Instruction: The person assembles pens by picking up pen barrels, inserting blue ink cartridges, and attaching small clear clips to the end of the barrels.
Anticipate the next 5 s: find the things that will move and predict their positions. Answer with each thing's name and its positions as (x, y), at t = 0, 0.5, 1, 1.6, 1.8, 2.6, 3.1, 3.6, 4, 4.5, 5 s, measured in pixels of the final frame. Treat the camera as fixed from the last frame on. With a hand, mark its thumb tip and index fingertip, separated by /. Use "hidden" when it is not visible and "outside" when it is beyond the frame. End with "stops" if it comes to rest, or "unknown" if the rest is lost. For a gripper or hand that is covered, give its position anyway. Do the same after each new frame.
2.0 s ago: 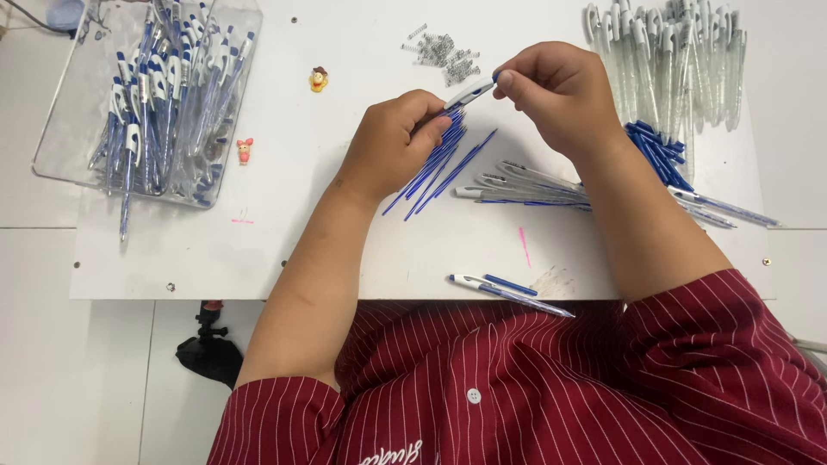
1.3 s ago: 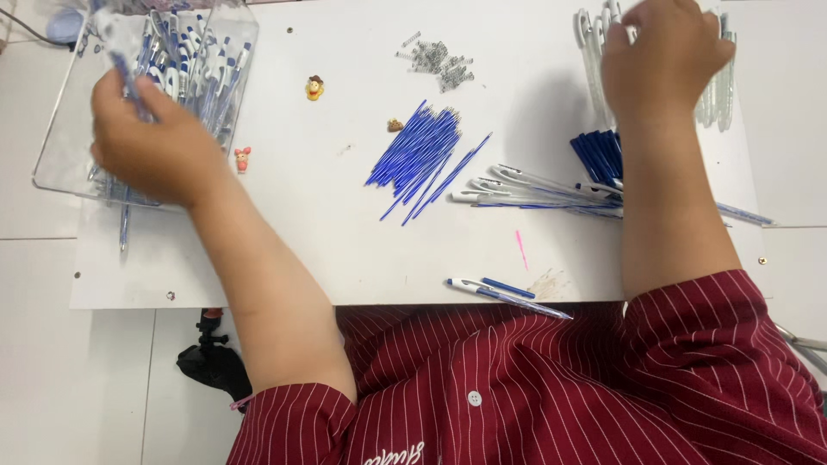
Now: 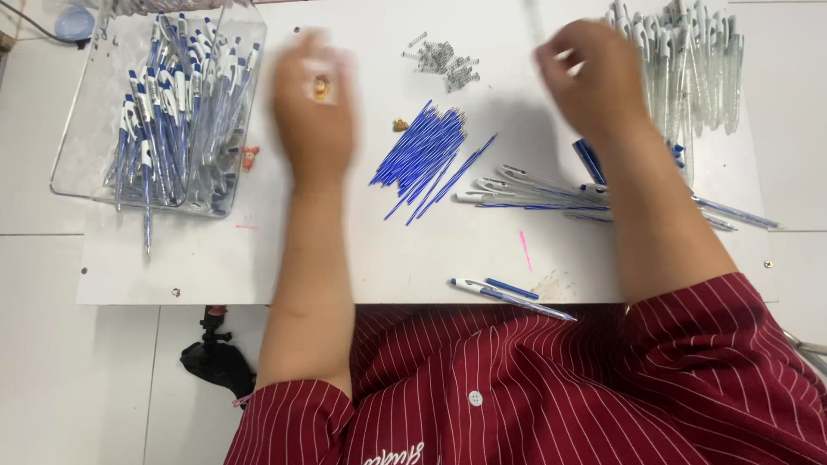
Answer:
clear pen barrel with white clip: (538, 36) (402, 71) (429, 100) (416, 92) (418, 90) (429, 106) (434, 111) (435, 110) (448, 106) (439, 104) (446, 120)
bunch of small metal springs: (460, 75) (460, 75) (460, 75) (460, 75) (460, 75) (484, 99) (478, 105) (477, 114) stops
small metal spring: hidden hidden hidden hidden hidden hidden hidden (490, 93) (471, 104) (494, 69) (489, 87)
left hand: (340, 57)/(318, 32) (403, 83)/(407, 72) (424, 107)/(430, 95) (414, 98)/(417, 88) (416, 101)/(420, 86) (427, 111)/(432, 100) (433, 115)/(436, 107) (433, 117)/(438, 104) (476, 122)/(432, 137) (442, 111)/(445, 113) (451, 125)/(452, 130)
right hand: (545, 51)/(549, 60) (468, 156)/(454, 140) (469, 153)/(460, 153) (511, 113)/(504, 119) (501, 96)/(489, 71) (493, 108)/(496, 100) (494, 104)/(490, 103) (498, 95)/(493, 93) (478, 99)/(478, 105) (514, 66)/(509, 63) (500, 85)/(491, 82)

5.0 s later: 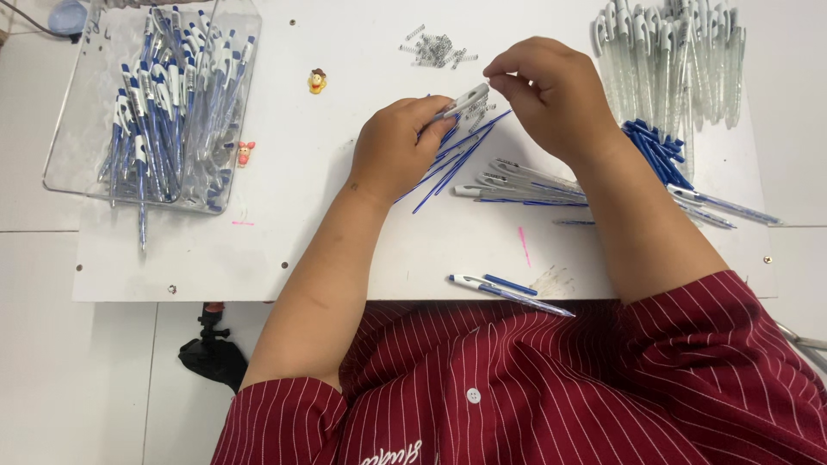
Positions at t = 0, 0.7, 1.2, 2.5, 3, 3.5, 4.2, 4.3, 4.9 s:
clear pen barrel with white clip: (443, 114) (427, 90) (388, 72) (442, 110) (438, 100) (448, 116) stops
blue ink cartridge: (473, 136) (473, 136) (469, 136) (540, 37) (471, 66) hidden hidden hidden hidden
dark blue pen plunger: hidden hidden hidden hidden hidden hidden (525, 81) (526, 74) (517, 64)
left hand: (448, 119)/(449, 125) (435, 98)/(450, 89) (400, 83)/(420, 90) (448, 118)/(454, 120) (444, 110)/(453, 111) (450, 123)/(436, 132) stops
right hand: (498, 79)/(489, 75) (488, 100)/(484, 96) (503, 117)/(496, 124) (516, 59)/(533, 44) (510, 81)/(514, 42) (584, 153)/(614, 155) (542, 71)/(536, 69) (542, 63)/(533, 61) (531, 56)/(536, 48)

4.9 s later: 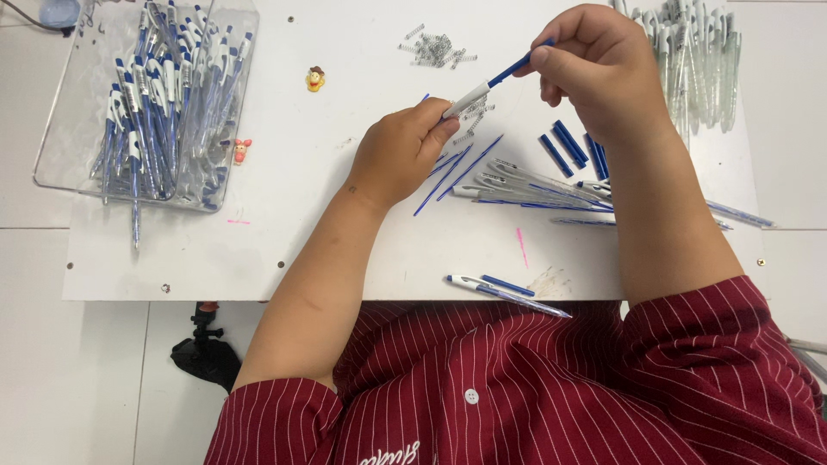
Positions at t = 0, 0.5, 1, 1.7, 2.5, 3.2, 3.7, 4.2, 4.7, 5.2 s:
clear pen barrel with white clip: (446, 115) (445, 117) (443, 121) (447, 121) (445, 122) (157, 121) hidden hidden hidden hidden
clear pen barrel with white clip: hidden hidden hidden hidden hidden hidden (552, 33) (414, 59) (431, 79) (435, 85)
dark blue pen plunger: (519, 63) (505, 79) (493, 91) (493, 95) hidden hidden hidden hidden hidden hidden
left hand: (451, 120)/(439, 133) (449, 125)/(431, 142) (448, 130)/(435, 149) (450, 129)/(423, 149) (448, 130)/(419, 150) (171, 121)/(151, 120) (260, 55)/(260, 55) (417, 73)/(430, 56) (428, 92)/(436, 79) (432, 96)/(439, 84)
right hand: (534, 56)/(539, 48) (510, 72)/(520, 77) (509, 77)/(511, 81) (507, 90)/(498, 108) (499, 89)/(494, 114) (604, 80)/(624, 87) (566, 60)/(570, 70) (475, 130)/(467, 124) (475, 119)/(468, 123) (477, 118)/(464, 118)

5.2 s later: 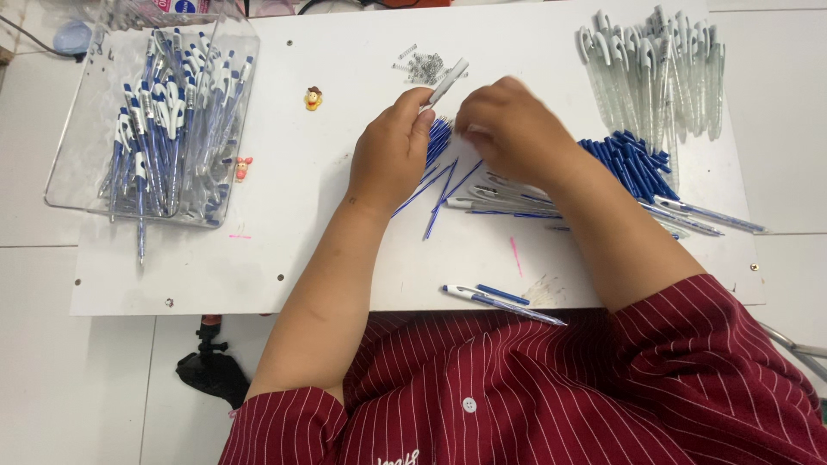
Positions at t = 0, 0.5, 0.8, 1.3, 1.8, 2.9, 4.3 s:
clear pen barrel with white clip: (428, 103) (429, 106) (432, 105) (431, 105) (434, 120) (401, 85) (419, 101)
blue ink cartridge: (465, 177) (465, 177) (465, 177) (465, 177) (465, 177) (457, 185) (448, 155)
small metal spring: hidden (470, 109) (453, 120) (462, 112) (481, 85) hidden hidden
left hand: (425, 114)/(432, 103) (433, 116)/(435, 123) (444, 119)/(438, 139) (442, 119)/(443, 136) (439, 125)/(419, 151) (417, 95)/(421, 117) (423, 102)/(420, 127)
right hand: (470, 134)/(457, 133) (485, 105)/(472, 106) (460, 125)/(454, 115) (468, 116)/(467, 111) (495, 85)/(484, 82) (467, 173)/(460, 175) (484, 136)/(465, 137)

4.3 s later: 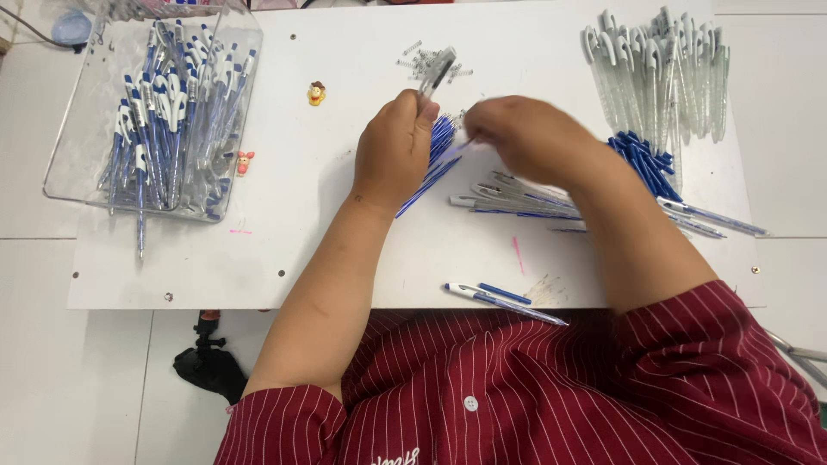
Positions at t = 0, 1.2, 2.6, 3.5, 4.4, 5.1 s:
clear pen barrel with white clip: (424, 97) (444, 114) (450, 117) (454, 121) (251, 60) (164, 135)
dark blue pen plunger: hidden (553, 167) (501, 81) (500, 96) hidden hidden
left hand: (428, 98)/(425, 123) (449, 123)/(431, 139) (446, 126)/(436, 145) (452, 127)/(432, 150) (259, 68)/(253, 53) (174, 143)/(161, 126)
right hand: (489, 134)/(469, 135) (547, 161)/(562, 172) (522, 63)/(507, 69) (506, 85)/(508, 96) (588, 34)/(591, 23) (596, 99)/(616, 103)

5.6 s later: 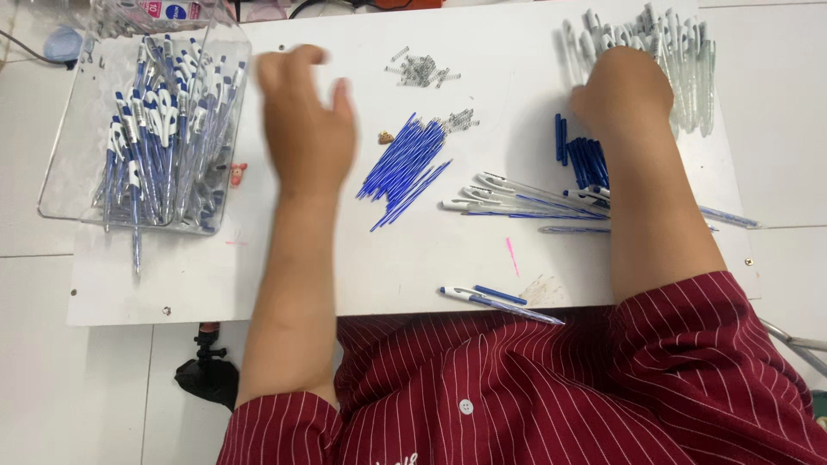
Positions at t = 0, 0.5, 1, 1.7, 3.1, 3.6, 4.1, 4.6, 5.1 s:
clear pen barrel with white clip: hidden (422, 85) (409, 89) (429, 104) (414, 104) (407, 101) (426, 115) stops
blue ink cartridge: hidden hidden hidden hidden (413, 188) (483, 87) (529, 46) (528, 46) (468, 69)
small metal spring: hidden hidden (448, 133) (482, 77) hidden hidden hidden hidden hidden
left hand: (338, 85)/(324, 61) (427, 102)/(440, 99) (405, 102)/(414, 80) (417, 116)/(440, 88) (413, 117)/(407, 104) (408, 113)/(402, 100) (427, 126)/(422, 114) stops
right hand: (587, 95)/(601, 105) (447, 149)/(442, 139) (456, 136)/(446, 129) (495, 79)/(491, 75) (445, 161)/(442, 164) (491, 91)/(493, 90) (494, 69)/(513, 60) (494, 73)/(510, 61) (518, 91)/(535, 101)

